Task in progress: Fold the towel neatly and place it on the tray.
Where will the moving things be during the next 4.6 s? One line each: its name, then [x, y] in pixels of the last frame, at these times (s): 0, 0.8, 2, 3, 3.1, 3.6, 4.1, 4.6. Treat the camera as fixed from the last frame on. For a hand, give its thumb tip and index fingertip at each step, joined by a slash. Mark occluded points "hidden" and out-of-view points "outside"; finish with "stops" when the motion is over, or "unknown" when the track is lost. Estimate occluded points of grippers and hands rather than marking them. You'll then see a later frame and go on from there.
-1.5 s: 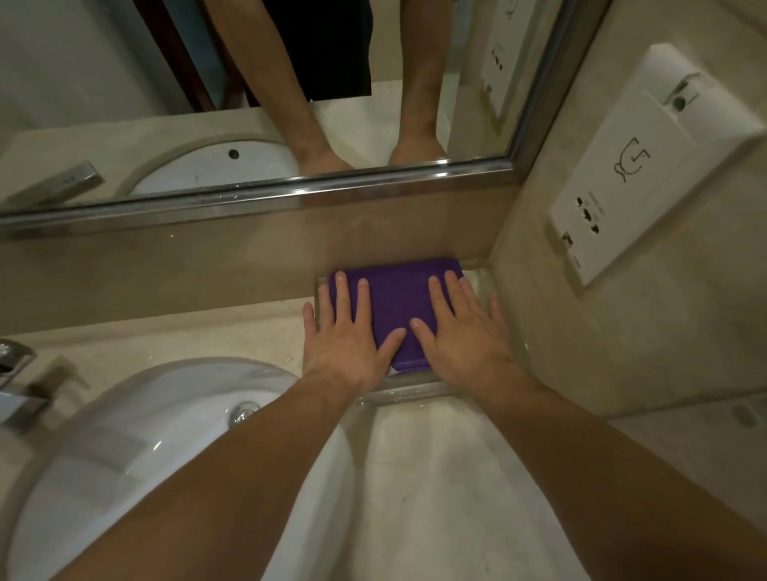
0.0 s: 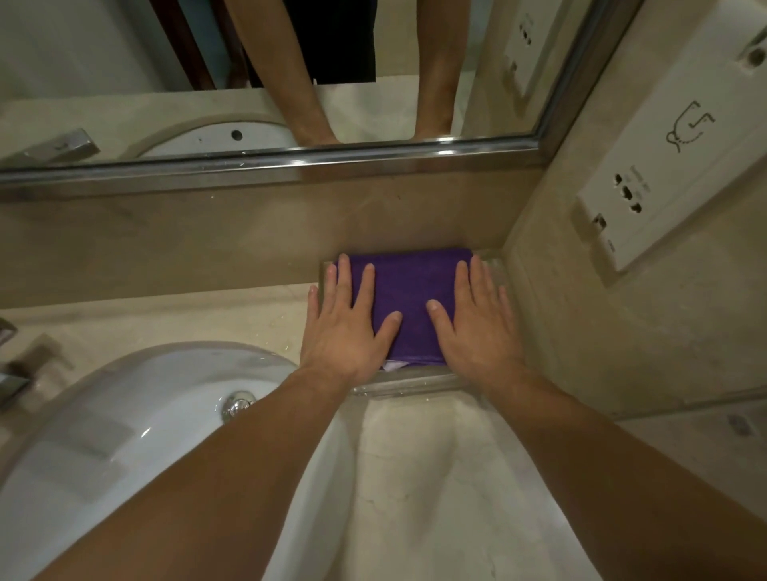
left hand: [395, 308]/[364, 260] [407, 298]/[404, 256] [417, 306]/[411, 265] [389, 300]/[369, 250] [401, 316]/[386, 268] [338, 317]/[323, 267] [410, 296]/[404, 253] [368, 294]/[358, 258]
right hand: [434, 299]/[466, 260] [420, 296]/[424, 255] [420, 293]/[427, 251] [434, 300]/[451, 255] [413, 327]/[418, 279] [456, 310]/[481, 269] [422, 289]/[433, 251] [431, 288]/[454, 248]

